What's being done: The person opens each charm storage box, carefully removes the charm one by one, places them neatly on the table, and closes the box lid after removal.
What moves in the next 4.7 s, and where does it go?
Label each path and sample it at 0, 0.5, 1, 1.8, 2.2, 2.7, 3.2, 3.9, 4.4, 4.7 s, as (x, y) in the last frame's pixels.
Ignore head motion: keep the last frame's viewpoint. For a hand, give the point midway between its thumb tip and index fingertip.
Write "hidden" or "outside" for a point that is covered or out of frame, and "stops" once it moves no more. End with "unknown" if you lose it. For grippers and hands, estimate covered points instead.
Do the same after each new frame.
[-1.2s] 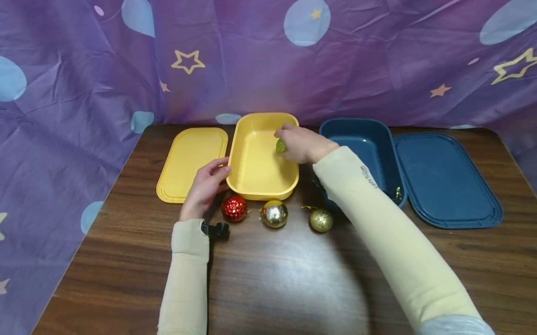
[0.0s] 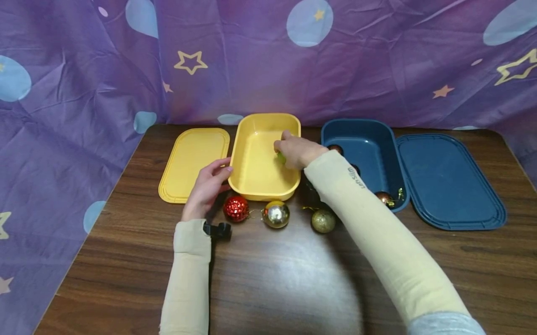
green glitter ball ornament: (284, 156) (283, 162) (283, 167) (283, 164) (282, 164) (284, 167) (291, 173) (309, 180) (326, 186) (342, 191)
right hand: (289, 158) (287, 159) (289, 164) (291, 165) (290, 167) (290, 169) (296, 175) (315, 182) (333, 188) (349, 193)

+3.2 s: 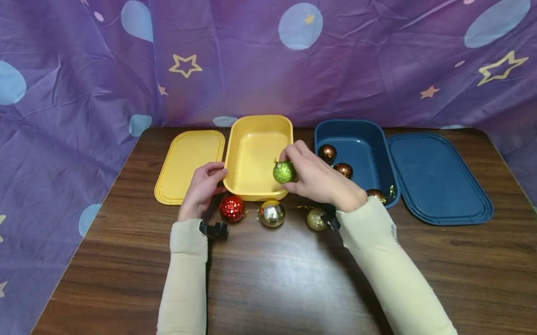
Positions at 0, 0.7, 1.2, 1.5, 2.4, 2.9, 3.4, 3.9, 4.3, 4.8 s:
green glitter ball ornament: (284, 172) (302, 179) (319, 184) (334, 189) (367, 208) (367, 217) (367, 220) (368, 230) (367, 233) (368, 235)
right hand: (290, 174) (308, 180) (326, 185) (341, 190) (373, 209) (372, 219) (373, 221) (372, 229) stops

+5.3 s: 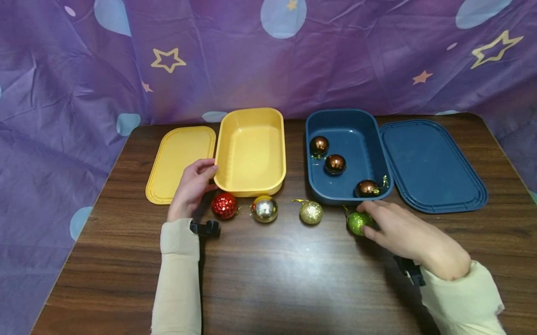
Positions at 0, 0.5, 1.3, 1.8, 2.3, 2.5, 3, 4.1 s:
left hand: (226, 164) (226, 164) (227, 164) (226, 164) (226, 164) (227, 164) (220, 160) (307, 137)
right hand: (362, 218) (363, 216) (370, 216) (392, 198) (401, 164) (398, 169) (393, 173) (392, 173)

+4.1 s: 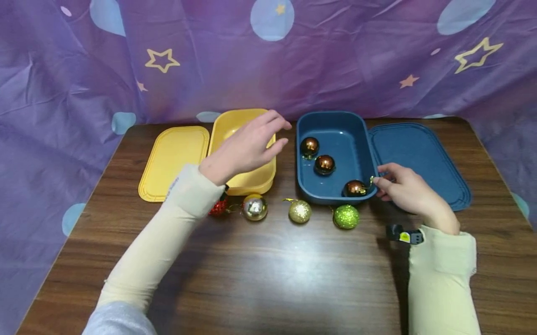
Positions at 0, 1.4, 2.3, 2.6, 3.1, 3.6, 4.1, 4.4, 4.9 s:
shiny brown ball ornament: (310, 147) hidden (313, 154) (313, 150) (310, 143) (306, 155) (291, 176) (275, 189) (264, 213)
left hand: (295, 136) (323, 153) (322, 153) (323, 147) (322, 145) (322, 159) (308, 178) (290, 194) (278, 216)

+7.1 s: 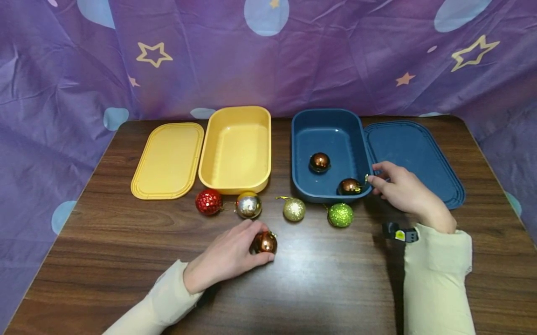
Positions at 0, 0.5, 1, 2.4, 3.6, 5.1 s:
left hand: (278, 244) (278, 241) (275, 239) (261, 220) (300, 163) (331, 163)

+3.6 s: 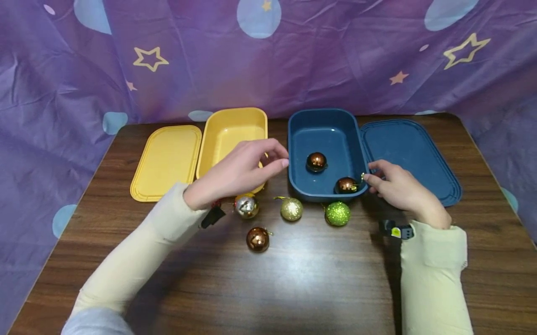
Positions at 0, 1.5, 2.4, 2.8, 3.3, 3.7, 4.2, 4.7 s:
shiny brown ball ornament: (316, 162) (318, 162) (315, 167) (315, 165) (315, 161) (313, 159) (307, 155) (303, 157)
left hand: (296, 163) (327, 162) (325, 166) (326, 164) (326, 160) (324, 159) (319, 155) (318, 157)

